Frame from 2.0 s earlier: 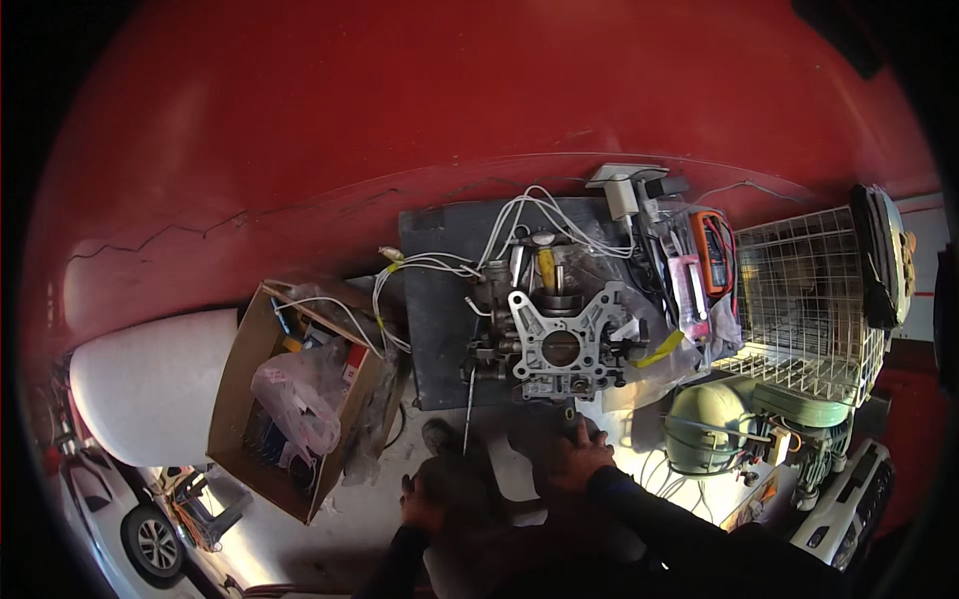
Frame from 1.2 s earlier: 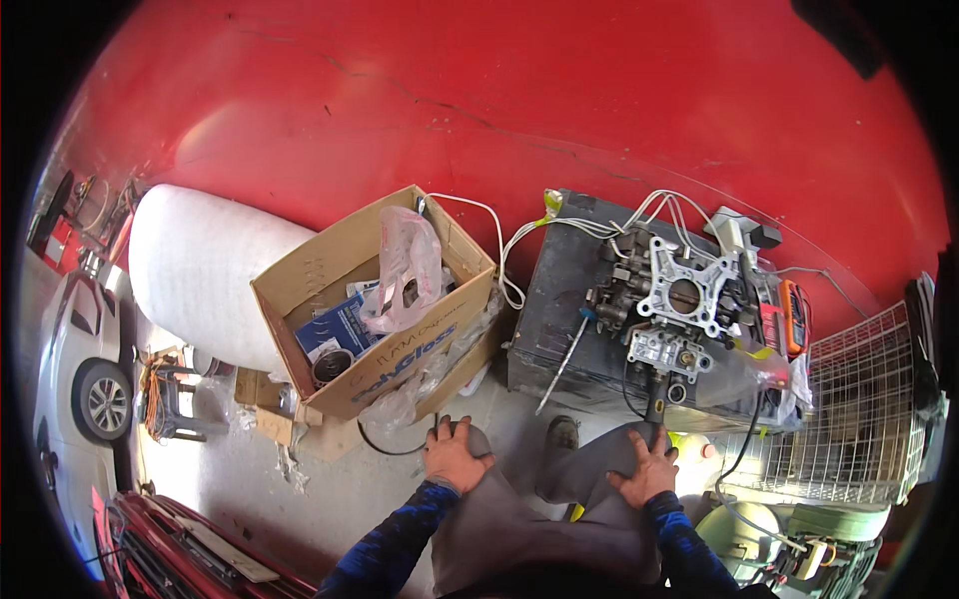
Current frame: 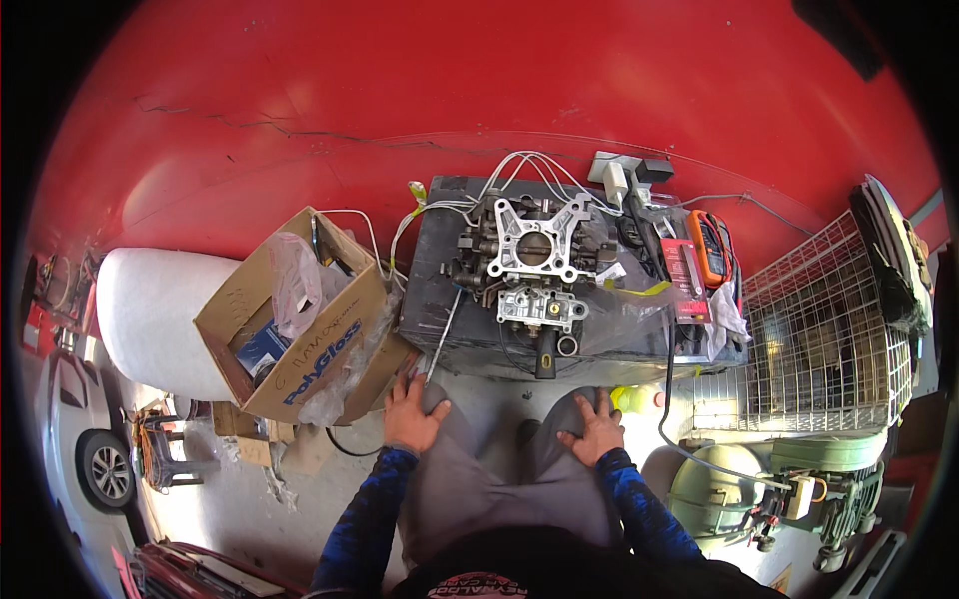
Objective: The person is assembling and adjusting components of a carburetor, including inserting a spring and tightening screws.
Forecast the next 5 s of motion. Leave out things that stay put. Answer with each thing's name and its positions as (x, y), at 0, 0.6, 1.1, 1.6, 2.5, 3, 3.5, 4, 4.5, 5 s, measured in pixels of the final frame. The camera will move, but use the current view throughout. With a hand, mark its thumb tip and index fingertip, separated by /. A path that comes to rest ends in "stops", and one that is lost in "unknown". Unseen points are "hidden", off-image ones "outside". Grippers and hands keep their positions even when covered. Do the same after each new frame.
clear plastic bag with yellow tape: (626, 304) (626, 304) (626, 304) (626, 304) (622, 240) (621, 205) (638, 196) (641, 198) (657, 262) (626, 308)
white cables with yellow tape: (444, 205) (444, 205) (448, 209) (451, 186) (435, 198) stops
left hand: (446, 406)/(421, 374) (425, 382)/(420, 368) (438, 235)/(439, 209) (436, 189)/(433, 181) (388, 372)/(380, 340) (540, 420)/(562, 394) (568, 369)/(582, 345) (571, 368)/(580, 348) (569, 368)/(580, 343) (564, 364)/(576, 343)
right hand: (559, 438)/(579, 396) (574, 429)/(598, 394) (577, 435)/(603, 397) (577, 430)/(602, 393) (654, 233)/(652, 221) (662, 184)/(654, 169) (688, 152)/(683, 142) (700, 133)/(699, 125) (721, 252)/(719, 237) (621, 387)/(623, 344)

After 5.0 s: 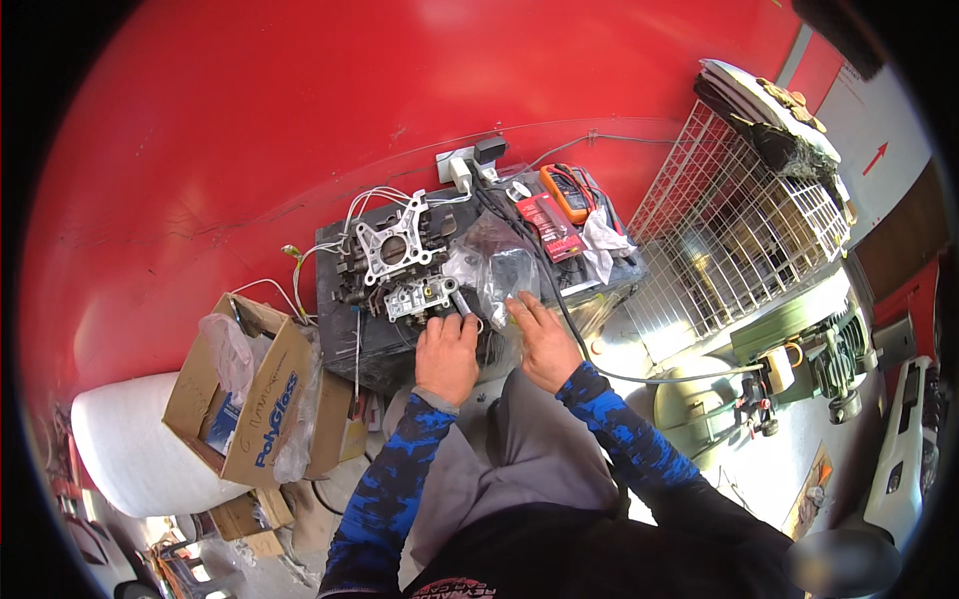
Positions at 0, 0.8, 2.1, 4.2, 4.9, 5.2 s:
metal carburetor: (399, 261) (399, 261) (498, 202) (588, 260) (484, 409) (437, 421)
long blue-handled screwdriver: (360, 332) (360, 332) (345, 282) (369, 261) (341, 300) (341, 300)
left hand: (471, 341)/(472, 318) (344, 317)/(331, 302) (364, 310)/(359, 287) (366, 286)/(359, 251) (408, 481)/(442, 311) (356, 423)/(387, 342)
right hand: (529, 339)/(511, 301) (509, 270)/(514, 215) (588, 224)/(560, 208) (609, 299)/(584, 284) (530, 396)/(471, 399) (526, 395)/(459, 435)

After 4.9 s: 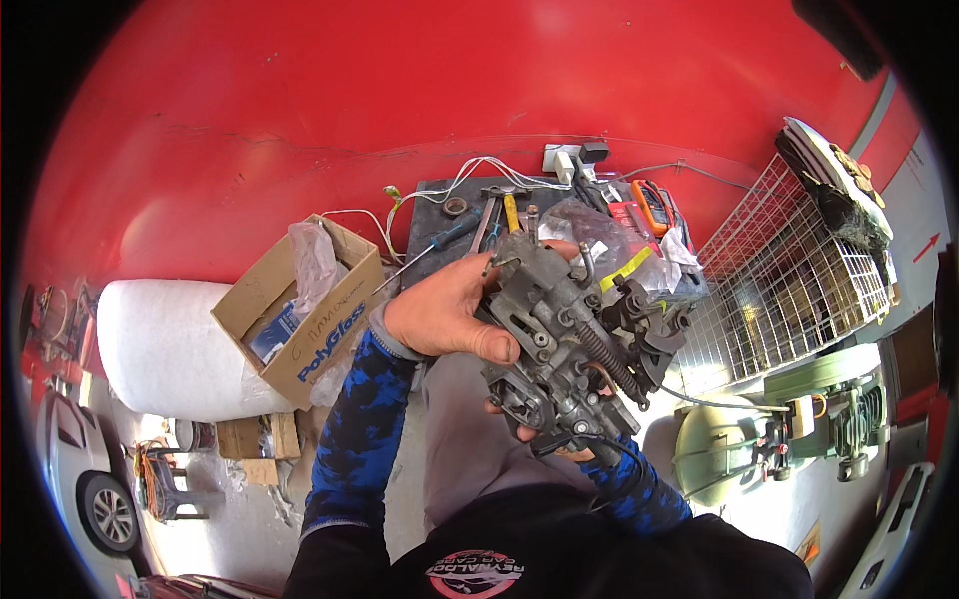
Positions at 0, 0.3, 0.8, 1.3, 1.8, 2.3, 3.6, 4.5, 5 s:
metal carburetor: (574, 341) (527, 345) (533, 343) (518, 351) (478, 419) (497, 410) (504, 428) (526, 416) (516, 419)
short blue and black screwdriver: (493, 232) (493, 232) (493, 232) (493, 232) (493, 232) (493, 232) (493, 232) (493, 232) (480, 249)
left hand: (516, 367)/(557, 251) (452, 330)/(488, 277) (442, 334)/(491, 307) (447, 396)/(469, 365) (432, 477)/(443, 467) (461, 472)/(448, 478) (505, 433)/(506, 409) (527, 406)/(527, 395) (515, 421)/(507, 406)
right hand: (596, 360)/(539, 355) (594, 358)/(528, 378) (650, 365)/(623, 309) (590, 314)/(566, 304) (524, 365)/(509, 368) (537, 350)/(517, 366) (527, 455)/(516, 416) (543, 308)/(537, 280) (497, 253)/(478, 234)

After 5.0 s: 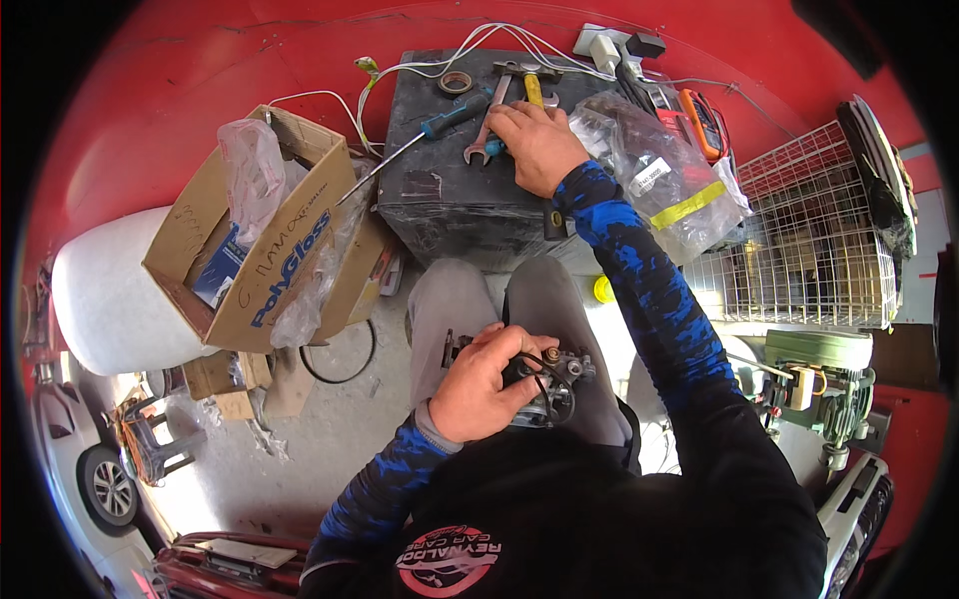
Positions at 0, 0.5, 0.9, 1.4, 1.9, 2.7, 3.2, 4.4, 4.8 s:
metal carburetor: (539, 382) (547, 388) (551, 383) (552, 384) (550, 385) (551, 380) (541, 379) (520, 340) (519, 333)
short blue and black screwdriver: (496, 144) (645, 254) (623, 281) (625, 280) (618, 283) (695, 216) (515, 139) (513, 150) (513, 150)
left hand: (537, 382)/(530, 365) (526, 402)/(531, 387) (533, 399)/(535, 386) (534, 398)/(533, 390) (533, 398)/(536, 391) (534, 395)/(537, 386) (543, 364)/(551, 338) (476, 406)/(464, 347) (461, 329)/(446, 315)
right hand: (517, 151)/(494, 124) (665, 235)/(682, 174) (627, 267)/(643, 220) (618, 270)/(641, 217) (608, 294)/(625, 217) (701, 210)/(732, 176) (505, 172)/(506, 157) (560, 356)/(567, 306) (565, 290)/(547, 299)

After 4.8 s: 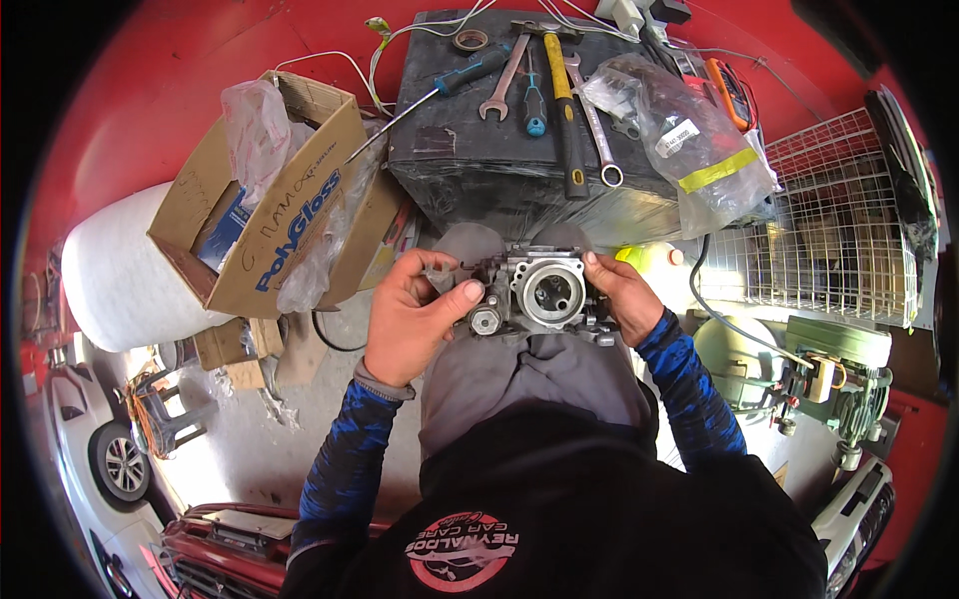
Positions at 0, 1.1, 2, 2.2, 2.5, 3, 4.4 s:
metal carburetor: (536, 294) (517, 360) (534, 341) stops
left hand: (473, 286)/(457, 272) (456, 380)/(442, 366) (470, 349)/(455, 316) (464, 326)/(452, 295) (439, 289)/(427, 264) (192, 197)/(183, 182) (479, 218)/(470, 188)
right hand: (586, 250)/(566, 260) (579, 338)/(566, 316) (627, 277)/(623, 261) (663, 228)/(654, 234) (643, 169)/(638, 164) (619, 170)/(620, 181) (659, 248)/(634, 173)

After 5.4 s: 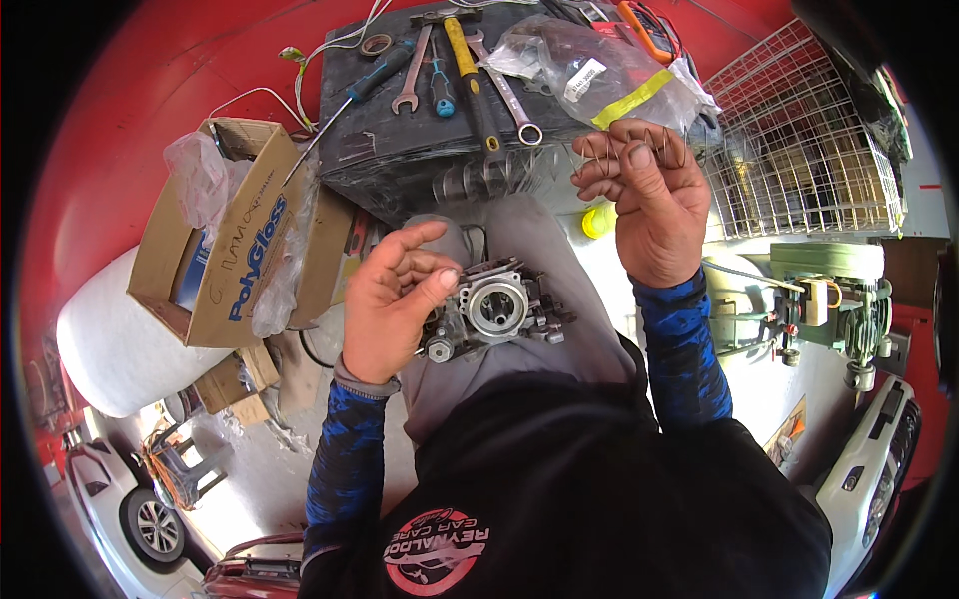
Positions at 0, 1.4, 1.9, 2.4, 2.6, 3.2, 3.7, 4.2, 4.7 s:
metal carburetor: (489, 310) (496, 294) (496, 290) (492, 289) (491, 290) (491, 291) (483, 295) (468, 289) (490, 296)
long coil spring: (557, 162) (617, 202) (545, 255) (645, 162) (682, 151) (675, 151) (524, 284) (500, 294) (546, 284)
left hand: (455, 278)/(446, 231) (489, 325)/(473, 267) (486, 332)/(462, 259) (475, 334)/(453, 249) (472, 334)/(450, 252) (472, 339)/(452, 261) (474, 340)/(454, 260) (470, 348)/(449, 264) (190, 280)/(166, 254)
right hand: (632, 149)/(616, 128) (660, 185)/(636, 166) (561, 269)/(562, 215) (697, 156)/(667, 127) (758, 140)/(721, 110) (746, 153)/(712, 124) (511, 315)/(504, 268) (493, 322)/(475, 278) (564, 300)/(514, 248)

